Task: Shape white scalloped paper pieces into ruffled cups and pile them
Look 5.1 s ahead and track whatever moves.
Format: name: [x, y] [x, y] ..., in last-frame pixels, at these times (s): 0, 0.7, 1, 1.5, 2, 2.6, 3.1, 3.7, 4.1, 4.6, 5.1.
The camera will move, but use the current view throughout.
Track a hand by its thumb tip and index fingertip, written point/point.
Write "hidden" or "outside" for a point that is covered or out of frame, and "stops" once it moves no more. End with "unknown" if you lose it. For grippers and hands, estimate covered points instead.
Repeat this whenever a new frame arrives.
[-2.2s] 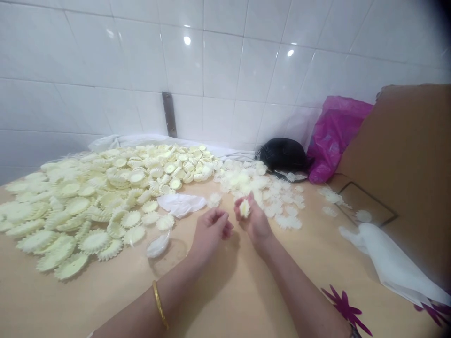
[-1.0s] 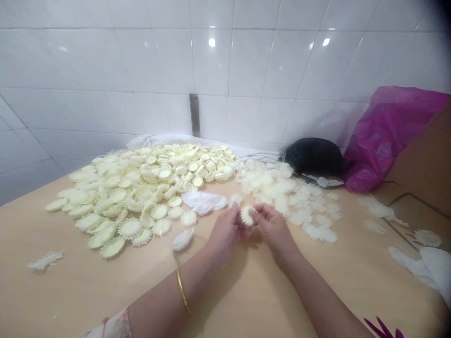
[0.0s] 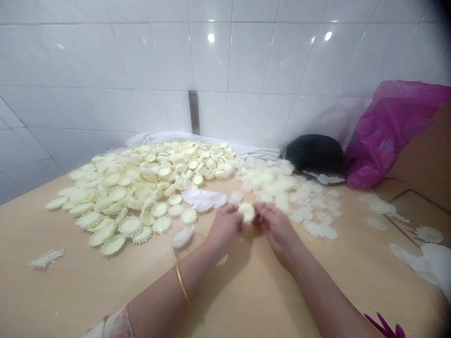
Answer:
pale yellow scalloped paper cup stack: [247, 212] [247, 213] [245, 211] [248, 212] [252, 212] [250, 211] [240, 213] [242, 219] [240, 225] [237, 217] [245, 216]
left hand: [246, 219]/[245, 216] [256, 214]/[250, 215] [251, 206]/[248, 216] [252, 208]/[247, 214] [253, 210]/[251, 214] [251, 210]/[246, 213] [243, 205]/[243, 204] [251, 211]/[249, 212] [252, 210]/[248, 214] [231, 194]/[247, 207] [249, 213]/[249, 209]
right hand: [254, 204]/[254, 211] [252, 204]/[256, 214] [249, 208]/[251, 213] [250, 206]/[247, 216] [254, 203]/[249, 218] [253, 207]/[252, 200] [251, 215]/[245, 209] [258, 207]/[256, 206] [247, 212]/[242, 211] [242, 222]/[245, 222] [249, 210]/[254, 216]

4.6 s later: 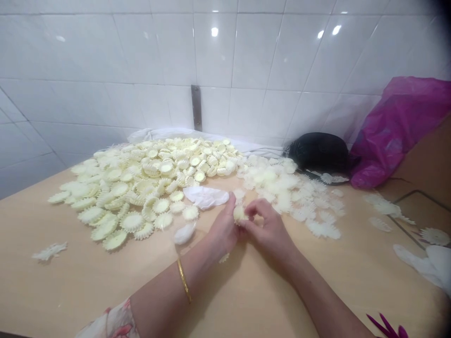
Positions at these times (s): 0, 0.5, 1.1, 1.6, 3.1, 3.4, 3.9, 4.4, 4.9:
left hand: [234, 191]/[250, 205] [251, 211]/[252, 206] [258, 212]/[254, 208] [248, 209]/[249, 207] [250, 218]/[251, 205] [254, 215]/[249, 208] [253, 213]/[253, 213] [251, 210]/[249, 211] [247, 203]/[250, 210]
right hand: [244, 220]/[248, 219] [252, 208]/[256, 214] [253, 205]/[256, 216] [278, 198]/[286, 195] [254, 209]/[255, 216] [248, 210]/[250, 219] [279, 196]/[279, 204] [262, 201]/[259, 206] [245, 217]/[242, 215]

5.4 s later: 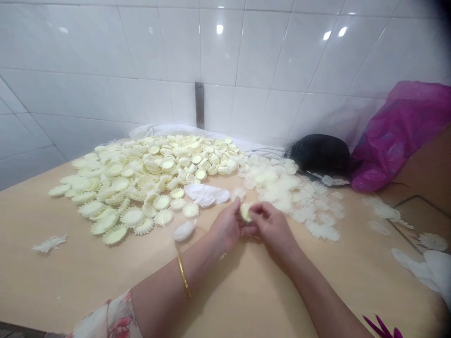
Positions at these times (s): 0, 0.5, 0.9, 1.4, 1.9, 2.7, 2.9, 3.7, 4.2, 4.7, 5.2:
left hand: [242, 197]/[253, 208] [243, 207]/[248, 206] [246, 206]/[247, 206] [248, 202]/[249, 206] [254, 212]/[251, 209] [252, 212]/[252, 213] [252, 211]/[249, 210] [242, 203]/[246, 209] [248, 216]/[250, 205] stops
right hand: [252, 212]/[251, 214] [257, 208]/[259, 212] [246, 215]/[251, 214] [254, 207]/[259, 213] [252, 207]/[253, 218] [278, 198]/[277, 198] [268, 201]/[265, 207] [248, 220]/[244, 227] [252, 213]/[252, 218] [253, 210]/[257, 218] [254, 208]/[257, 215]

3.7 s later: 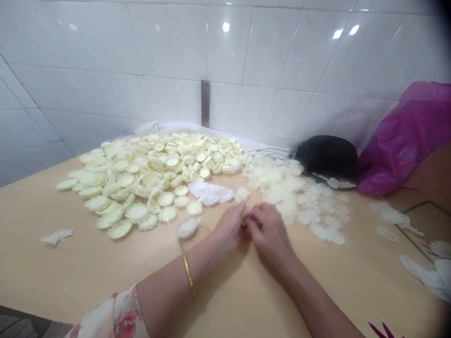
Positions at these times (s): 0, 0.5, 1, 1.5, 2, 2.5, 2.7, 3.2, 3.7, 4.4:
pale yellow scalloped paper cup stack: [245, 218] [249, 211] [251, 213] [251, 212] [247, 211] [251, 213] [250, 215] [250, 216] [245, 219] [249, 217]
thin white scalloped paper piece: hidden hidden hidden hidden hidden [262, 210] [286, 211] hidden hidden hidden
left hand: [245, 202]/[250, 208] [251, 216]/[253, 205] [251, 217]/[253, 204] [251, 216]/[250, 205] [254, 216]/[251, 208] [260, 216]/[259, 210] [258, 215]/[256, 211] [255, 212]/[253, 212] [253, 205]/[243, 210] [251, 196]/[256, 214]
right hand: [251, 220]/[247, 226] [256, 213]/[255, 218] [257, 210]/[261, 218] [258, 208]/[261, 215] [251, 210]/[252, 217] [263, 204]/[266, 216] [290, 197]/[287, 204] [275, 200]/[271, 206] [256, 214]/[250, 213] [257, 216]/[258, 222]

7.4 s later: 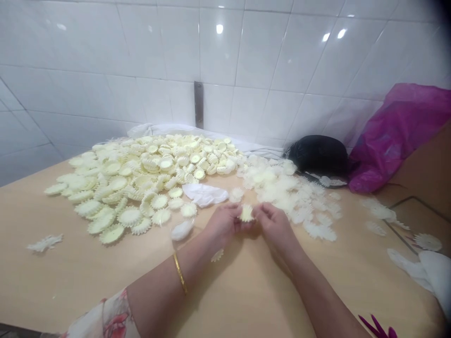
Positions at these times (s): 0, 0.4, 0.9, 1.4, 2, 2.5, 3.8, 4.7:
left hand: [247, 208]/[249, 209] [250, 200]/[254, 210] [251, 217]/[252, 209] [250, 216]/[254, 207] [250, 216]/[245, 211] [246, 215]/[245, 210] [249, 217]/[248, 209] [247, 206]/[241, 209]
right hand: [252, 209]/[255, 219] [247, 213]/[258, 222] [253, 207]/[258, 219] [255, 205]/[259, 215] [244, 211]/[248, 217] [283, 195]/[291, 190] [255, 210]/[258, 216] [261, 203]/[257, 210]

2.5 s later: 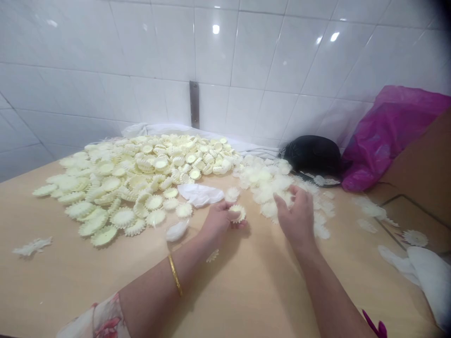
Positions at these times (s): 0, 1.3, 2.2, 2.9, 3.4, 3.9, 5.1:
left hand: [241, 214]/[240, 209] [244, 216]/[243, 209] [242, 206]/[236, 209] [241, 200]/[231, 214] [245, 213]/[241, 211] [246, 216]/[240, 213] [255, 216]/[243, 212]
right hand: [277, 194]/[285, 190] [249, 210]/[253, 215] [255, 203]/[252, 209] [241, 214]/[242, 223] [247, 208]/[250, 216] [262, 200]/[265, 214] [251, 210]/[249, 214]

